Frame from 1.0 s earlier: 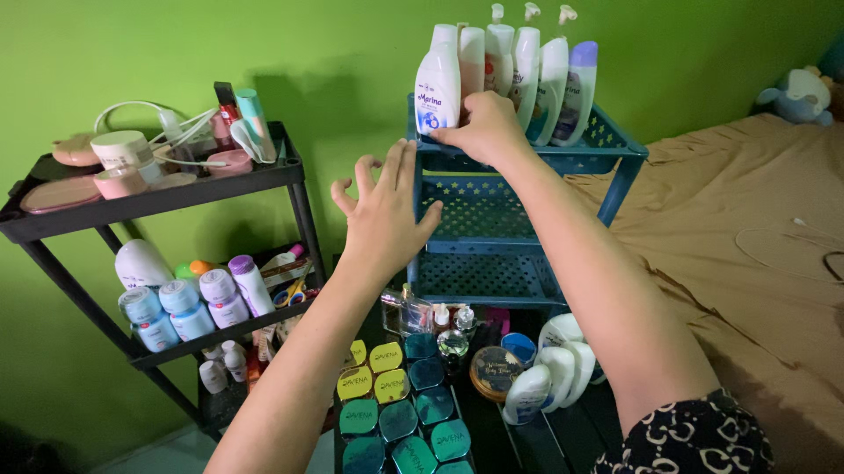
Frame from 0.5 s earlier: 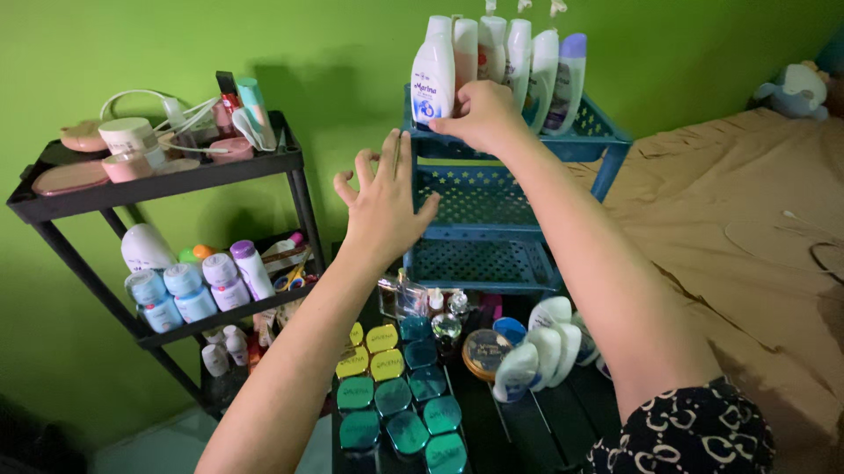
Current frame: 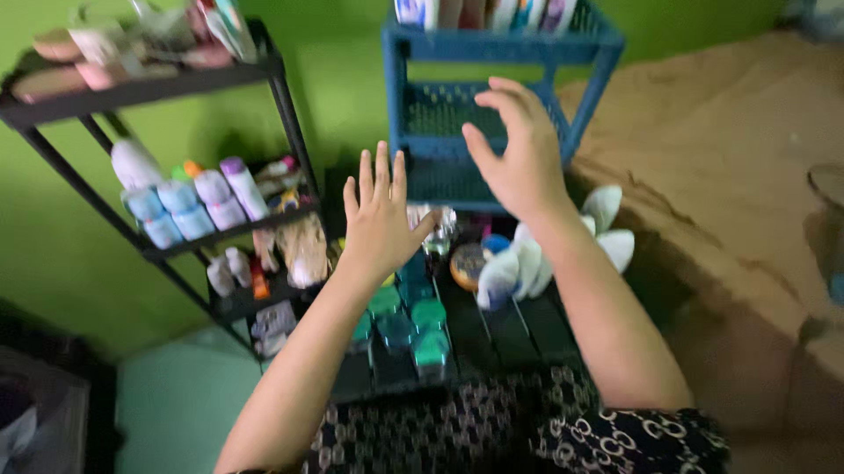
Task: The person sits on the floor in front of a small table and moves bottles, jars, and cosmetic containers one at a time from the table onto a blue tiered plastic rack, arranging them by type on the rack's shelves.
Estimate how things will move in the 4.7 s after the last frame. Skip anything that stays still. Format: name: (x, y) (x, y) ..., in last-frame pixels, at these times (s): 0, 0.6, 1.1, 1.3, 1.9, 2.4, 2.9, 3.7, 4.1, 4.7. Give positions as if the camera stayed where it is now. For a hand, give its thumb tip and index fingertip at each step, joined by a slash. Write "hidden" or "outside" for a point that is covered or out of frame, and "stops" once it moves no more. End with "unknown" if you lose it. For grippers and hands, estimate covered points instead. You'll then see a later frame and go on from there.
small white lotion bottle with blue label: (497, 280) (497, 280) (500, 284) (503, 285) (506, 299) (506, 300) (508, 305) (510, 306) (529, 274) (515, 49)
left hand: (438, 214)/(394, 150) (507, 317)/(471, 272) (512, 305)/(482, 271) (512, 304)/(497, 282) (509, 319)/(502, 289) (508, 320)/(501, 288) (513, 333)/(502, 297) (514, 331)/(507, 293) (521, 341)/(494, 282) (419, 157)/(352, 97)
right hand: (469, 129)/(483, 101) (535, 314)/(542, 307) (535, 308)/(536, 304) (535, 308)/(535, 305) (511, 323)/(521, 300) (510, 323)/(518, 301) (512, 326)/(521, 303) (512, 326)/(520, 305) (524, 302)/(537, 279) (517, 42)/(536, 24)

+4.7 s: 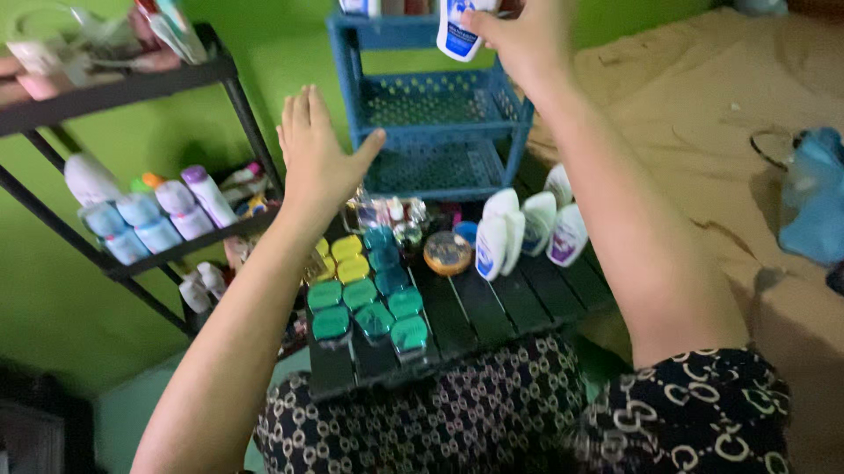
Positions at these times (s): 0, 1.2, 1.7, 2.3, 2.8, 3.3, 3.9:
white Marina lotion bottle with white cap: (357, 7) outside outside outside outside outside hidden
small white lotion bottle with blue label: (462, 26) outside outside outside outside outside hidden
left hand: (381, 136)/(309, 82) (391, 7)/outside outside (379, 2)/outside (377, 5)/outside (379, 10)/outside (411, 187)/(362, 128)
right hand: (461, 16)/outside (398, 7)/outside (396, 2)/outside (387, 7)/outside (391, 6)/outside (391, 7)/outside (422, 152)/(436, 105)

